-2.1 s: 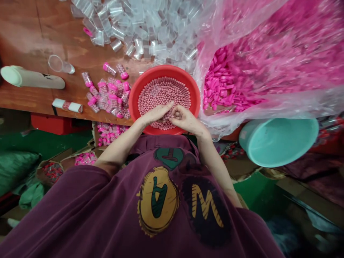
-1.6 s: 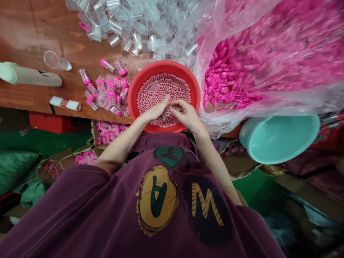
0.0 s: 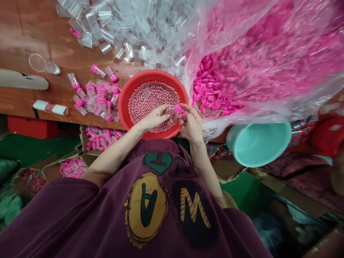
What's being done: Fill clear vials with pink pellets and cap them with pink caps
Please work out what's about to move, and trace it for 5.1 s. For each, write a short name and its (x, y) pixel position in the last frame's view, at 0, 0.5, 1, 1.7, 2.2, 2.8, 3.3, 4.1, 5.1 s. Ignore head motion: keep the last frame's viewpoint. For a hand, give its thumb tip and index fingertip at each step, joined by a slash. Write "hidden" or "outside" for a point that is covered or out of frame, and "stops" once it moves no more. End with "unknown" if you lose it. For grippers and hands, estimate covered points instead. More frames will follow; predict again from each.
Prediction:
clear plastic vial: (171, 112) (168, 118) (166, 123) (167, 124) (168, 124) (155, 118) (127, 107) hidden hidden
pink cap: (179, 109) (171, 110) (169, 116) (170, 119) (170, 117) (155, 111) (129, 101) hidden hidden
left hand: (172, 116)/(176, 108) (173, 115)/(173, 119) (171, 116)/(170, 121) (172, 120)/(172, 120) (172, 117)/(171, 121) (157, 112)/(158, 113) (129, 102)/(130, 100) (157, 111)/(159, 108) (170, 113)/(166, 105)
right hand: (186, 109)/(180, 104) (177, 110)/(173, 107) (172, 118)/(169, 118) (176, 120)/(180, 109) (164, 124)/(168, 113) (154, 121)/(155, 109) (142, 110)/(145, 96) (157, 109)/(159, 103) (202, 102)/(203, 101)

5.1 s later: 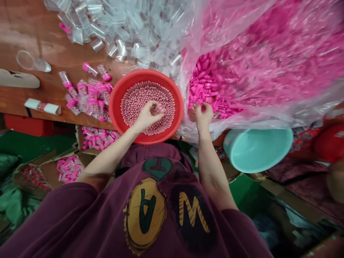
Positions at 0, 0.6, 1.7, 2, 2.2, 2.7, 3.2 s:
clear plastic vial: (158, 110) (157, 114) (151, 121) (151, 121) (152, 120) (154, 122) (154, 124)
pink cap: (203, 108) (161, 109) (153, 113) (154, 114) (154, 115) (156, 116) (155, 117)
left hand: (163, 115)/(160, 106) (156, 112)/(160, 110) (154, 113)/(152, 114) (154, 115)/(153, 113) (154, 117)/(153, 114) (155, 119)/(153, 116) (155, 119)/(154, 119)
right hand: (199, 104)/(200, 103) (161, 111)/(159, 106) (154, 118)/(150, 111) (159, 116)/(168, 102) (158, 115)/(163, 106) (149, 125)/(154, 104) (150, 127)/(153, 110)

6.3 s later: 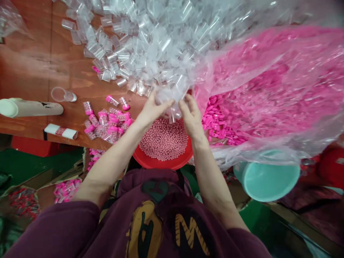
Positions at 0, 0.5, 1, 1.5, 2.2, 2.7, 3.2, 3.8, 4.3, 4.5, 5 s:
handful of clear empty vials: (171, 102) (157, 152) (159, 154) (155, 152) (158, 156) (151, 151) (153, 151) (163, 160) stops
clear plastic vial: hidden hidden hidden hidden hidden hidden hidden (157, 141) (160, 143) (155, 138) (157, 126)
left hand: (175, 99)/(166, 89) (152, 156)/(155, 144) (153, 154)/(155, 150) (150, 149)/(152, 147) (151, 151)/(152, 145) (145, 143)/(147, 138) (148, 150)/(149, 146) (153, 143)/(154, 141) (157, 147)/(161, 139) (152, 143)/(154, 134) (158, 126)/(161, 126)

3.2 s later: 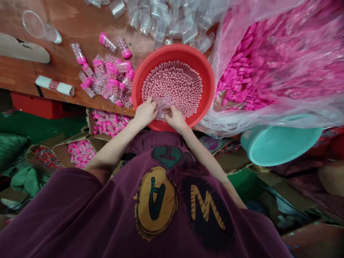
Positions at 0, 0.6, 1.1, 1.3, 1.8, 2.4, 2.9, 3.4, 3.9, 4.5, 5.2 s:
handful of clear empty vials: (162, 109) (174, 116) stops
clear plastic vial: hidden (166, 101) (169, 102) (164, 98) (166, 84) (188, 91) (190, 99) (183, 101) (183, 103) (183, 107) (183, 109)
pink cap: hidden hidden hidden hidden hidden (222, 97) (200, 90) (188, 92) (187, 93) (187, 98) (187, 98)
left hand: (156, 111)/(156, 107) (162, 101)/(164, 100) (166, 107)/(172, 99) (160, 102)/(163, 93) (168, 82)/(172, 84) (194, 97)/(196, 87) (192, 105)/(198, 97) (187, 100)/(187, 101) (188, 99)/(190, 98) (192, 98)/(190, 102) (188, 98)/(186, 104)
right hand: (165, 114)/(163, 109) (168, 102)/(169, 101) (173, 97)/(172, 98) (171, 93)/(171, 90) (183, 103)/(179, 98) (220, 92)/(219, 94) (209, 94)/(205, 90) (191, 99)/(190, 88) (190, 98)/(187, 92) (193, 104)/(185, 97) (173, 117)/(188, 94)

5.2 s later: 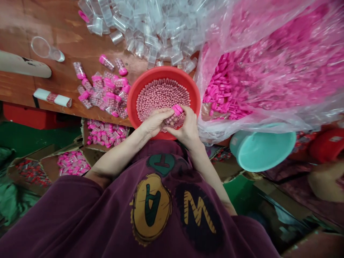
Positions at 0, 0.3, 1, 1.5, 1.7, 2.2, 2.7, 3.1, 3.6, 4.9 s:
clear plastic vial: (174, 119) (175, 120) (175, 118) (171, 121) (169, 121) (164, 124) (107, 88) (110, 91) hidden hidden
pink cap: (177, 110) (178, 112) (176, 110) (173, 114) (170, 115) (165, 118) (108, 81) (112, 85) hidden hidden
clear plastic vial: hidden hidden hidden hidden hidden hidden hidden (155, 109) (161, 111) (184, 108)
left hand: (177, 109)/(175, 115) (178, 112)/(177, 117) (176, 113)/(178, 109) (171, 113)/(175, 114) (168, 115)/(171, 115) (165, 115)/(165, 119) (112, 84)/(108, 79) (152, 108)/(152, 103) (161, 111)/(161, 104) (185, 114)/(188, 107)
right hand: (164, 126)/(177, 106) (165, 124)/(179, 107) (167, 121)/(175, 104) (166, 121)/(169, 109) (163, 122)/(166, 111) (157, 126)/(161, 114) (152, 111)/(155, 108) (157, 110)/(158, 109) (163, 108)/(158, 110) (216, 112)/(216, 107)

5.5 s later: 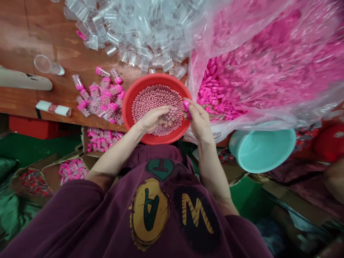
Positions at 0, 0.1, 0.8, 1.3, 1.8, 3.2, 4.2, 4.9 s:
clear plastic vial: (174, 114) (172, 113) (163, 113) (162, 115) (163, 117) (104, 87) (81, 67) (81, 67)
pink cap: (184, 106) (178, 105) (165, 105) (165, 108) (165, 110) (106, 80) (73, 63) (73, 63)
clear plastic vial: hidden hidden hidden hidden hidden hidden (156, 100) (174, 108)
left hand: (172, 109)/(176, 110) (170, 107)/(173, 111) (165, 109)/(165, 112) (165, 110)/(166, 115) (167, 110)/(167, 114) (119, 94)/(113, 87) (157, 105)/(157, 95) (173, 111)/(177, 105)

